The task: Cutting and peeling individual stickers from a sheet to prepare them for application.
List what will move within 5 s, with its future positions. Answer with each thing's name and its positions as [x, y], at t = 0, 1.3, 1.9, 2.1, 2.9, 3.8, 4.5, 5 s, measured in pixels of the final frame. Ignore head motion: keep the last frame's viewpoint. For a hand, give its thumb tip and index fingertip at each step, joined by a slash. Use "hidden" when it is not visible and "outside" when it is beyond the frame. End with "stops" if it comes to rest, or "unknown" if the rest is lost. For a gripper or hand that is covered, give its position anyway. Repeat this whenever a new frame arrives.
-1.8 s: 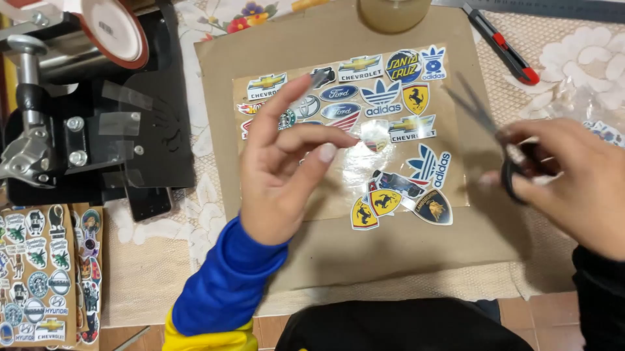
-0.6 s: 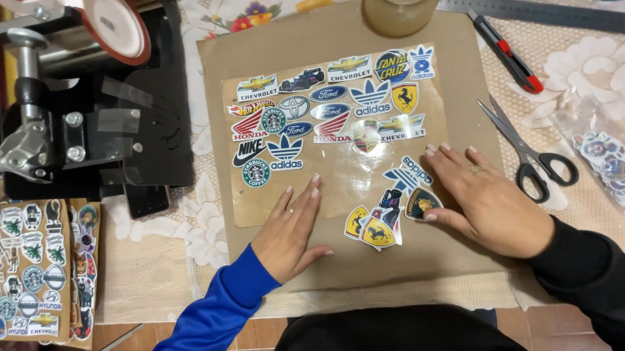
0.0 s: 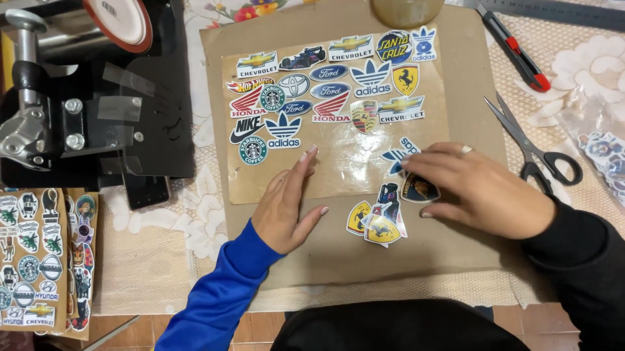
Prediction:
black Lamborghini shield sticker: [420, 188] [415, 213] [400, 216] [372, 255] [323, 136] [314, 138] stops
left hand: [326, 206]/[307, 157] [370, 237]/[361, 267] [360, 250]/[376, 235] [329, 247]/[229, 184] [300, 173]/[273, 125] [296, 171]/[299, 131] [310, 222]/[328, 175] [318, 193]/[316, 170]
right hand: [423, 215]/[403, 165] [486, 229]/[450, 220] [468, 247]/[435, 227] [418, 277]/[398, 265] [329, 130]/[330, 111] [411, 140]/[417, 136] [346, 179]/[346, 172] [351, 188]/[353, 190]

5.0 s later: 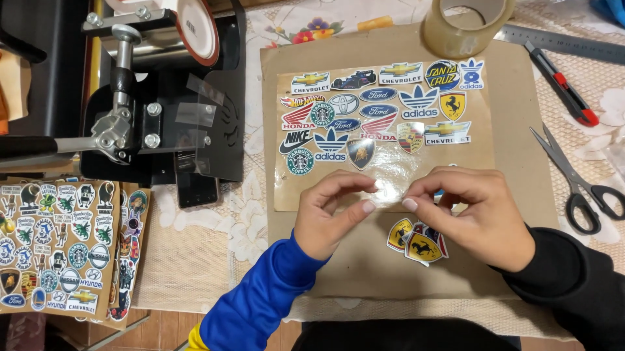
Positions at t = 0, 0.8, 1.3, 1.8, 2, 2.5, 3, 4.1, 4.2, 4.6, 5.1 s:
black-handled scissors: [574, 180] [575, 177] [596, 193] [453, 257] [453, 254] [467, 247] [462, 280] [558, 191] stops
yellow Ferrari shield sticker: [424, 248] [424, 248] [424, 248] [424, 248] [424, 248] [424, 248] [424, 248] [435, 236] [437, 229] [435, 229] [432, 227]
small piece of clear tape: [389, 198] [381, 195] [389, 196] [431, 224] [431, 222] hidden hidden hidden hidden hidden hidden
left hand: [373, 205]/[372, 183] [373, 196]/[375, 186] [378, 201]/[379, 191] [415, 227]/[418, 220] [417, 224]/[419, 217] [403, 222]/[411, 187] [412, 230]/[399, 174] [408, 255]/[399, 206] [409, 254]/[399, 219] [426, 263]/[419, 260] [432, 262]/[436, 260]
right hand: [407, 203]/[408, 204] [591, 191]/[584, 164] [587, 218]/[603, 185] [424, 304]/[439, 259] [426, 296]/[447, 263] [432, 276]/[461, 267] [502, 334]/[464, 317] [453, 249]/[441, 237] [456, 229]/[432, 232] [451, 232]/[428, 226] [448, 233]/[427, 217]

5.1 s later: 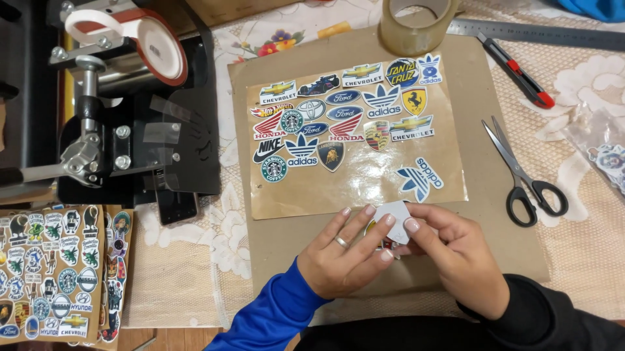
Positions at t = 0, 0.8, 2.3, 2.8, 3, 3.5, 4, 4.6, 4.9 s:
black-handled scissors: [522, 175] [522, 175] [522, 175] [517, 180] [541, 183] [410, 250] [407, 245] [416, 240] [408, 254]
yellow Ferrari shield sticker: [394, 220] [349, 217] [353, 164] [358, 160] stops
left hand: [396, 254]/[390, 252] [297, 254]/[249, 223] [355, 194]/[348, 151] [317, 185]/[322, 179] [319, 192]/[334, 189] [370, 216]/[381, 209] [374, 214]/[383, 209] [353, 210]/[374, 206] [371, 222]/[370, 174]
right hand: [410, 224]/[392, 211] [364, 207]/[358, 204] [511, 123]/[511, 100] [532, 217]/[537, 182] [543, 207]/[558, 175] [388, 294]/[400, 258] [386, 282]/[392, 249] [397, 275]/[407, 253] [435, 290]/[416, 289]

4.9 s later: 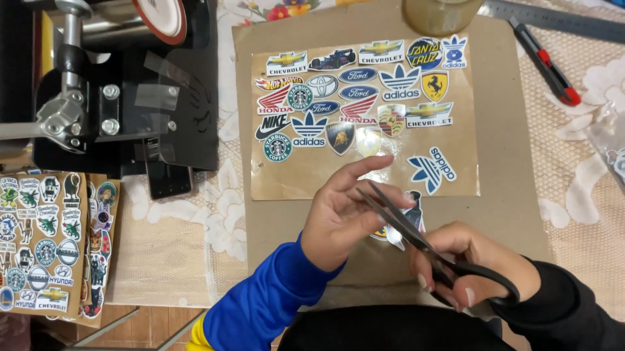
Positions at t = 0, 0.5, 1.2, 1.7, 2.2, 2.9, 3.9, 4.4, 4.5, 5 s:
black-handled scissors: [430, 252] [535, 184] [542, 180] stops
red Cars logo sticker: [393, 232] [393, 232] [386, 223] [387, 232] [402, 226] [402, 229] [403, 238] [392, 258] [380, 266] [353, 270]
left hand: [388, 213]/[389, 161] [379, 222]/[362, 166] [398, 243]/[369, 202] [382, 238]/[327, 299] [374, 250]/[348, 318] [375, 335]/[381, 341] [366, 341]/[397, 249] [354, 283]/[385, 249] [378, 269]/[289, 258] [339, 274]/[280, 283]
right hand: [459, 293]/[427, 286] [536, 214]/[549, 173] [408, 258]/[410, 211] [408, 230]/[405, 226] [436, 249]/[415, 237] [431, 260]/[420, 250] [436, 313]/[424, 290] [408, 312]/[409, 303] [397, 316]/[393, 300] [383, 293]/[377, 284]

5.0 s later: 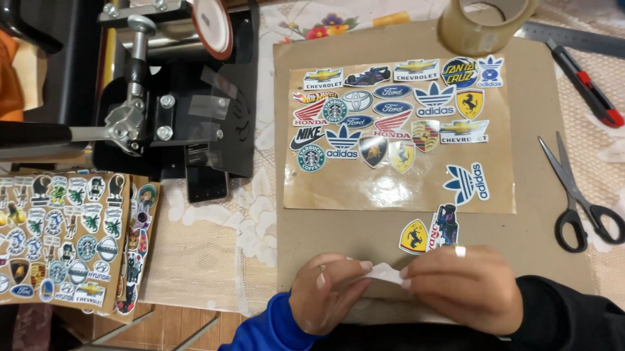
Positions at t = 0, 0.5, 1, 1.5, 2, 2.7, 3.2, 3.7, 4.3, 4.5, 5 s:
red Cars logo sticker: [385, 274] [433, 156] [434, 155] [453, 177] [377, 178] [347, 171] [347, 169] [347, 172] [342, 171] stops
blue Adidas trefoil sticker: [467, 183] [467, 183] [467, 183] [459, 160] [468, 167] stops
left hand: [370, 277]/[323, 277] [411, 210]/[406, 152] [421, 195]/[417, 137] [419, 210]/[426, 164] [290, 197]/[265, 166] [346, 230]/[321, 165] [349, 234]/[332, 166] [350, 213]/[334, 146] [389, 254]/[422, 204] [423, 256]/[412, 190] [407, 255]/[419, 218]
right hand: [420, 296]/[412, 287] [455, 151]/[458, 133] [455, 154]/[456, 132] [481, 167]/[475, 149] [392, 172]/[393, 172] [352, 170]/[355, 152] [355, 168]/[358, 153] [447, 188]/[447, 184] [456, 219]/[441, 209] [480, 209]/[470, 197] [450, 256]/[429, 209]

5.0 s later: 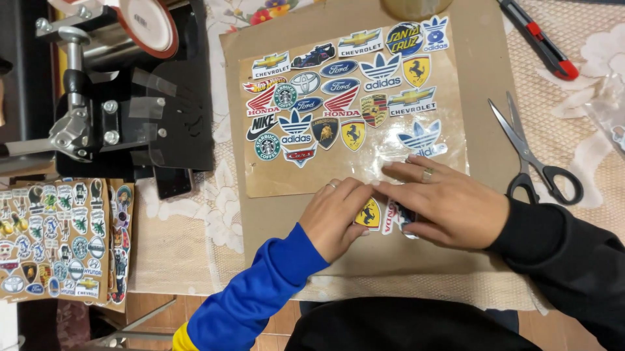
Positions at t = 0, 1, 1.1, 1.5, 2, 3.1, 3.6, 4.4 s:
yellow Ferrari shield sticker: [368, 214] [369, 219] [371, 222] [377, 216] [376, 219] [287, 173] [335, 105] [433, 132]
left hand: [366, 230]/[373, 193] [355, 231]/[358, 230] [348, 233]/[356, 231] [358, 231]/[362, 230] [366, 241]/[370, 229] [289, 218]/[276, 211] [278, 220]/[267, 205] [384, 157]/[384, 121]
right hand: [405, 228]/[378, 183] [400, 258]/[401, 216] [391, 258]/[398, 223] [373, 253]/[380, 223] [390, 256]/[381, 221] [292, 164]/[286, 139] [348, 93]/[350, 69] [454, 123]/[445, 108]

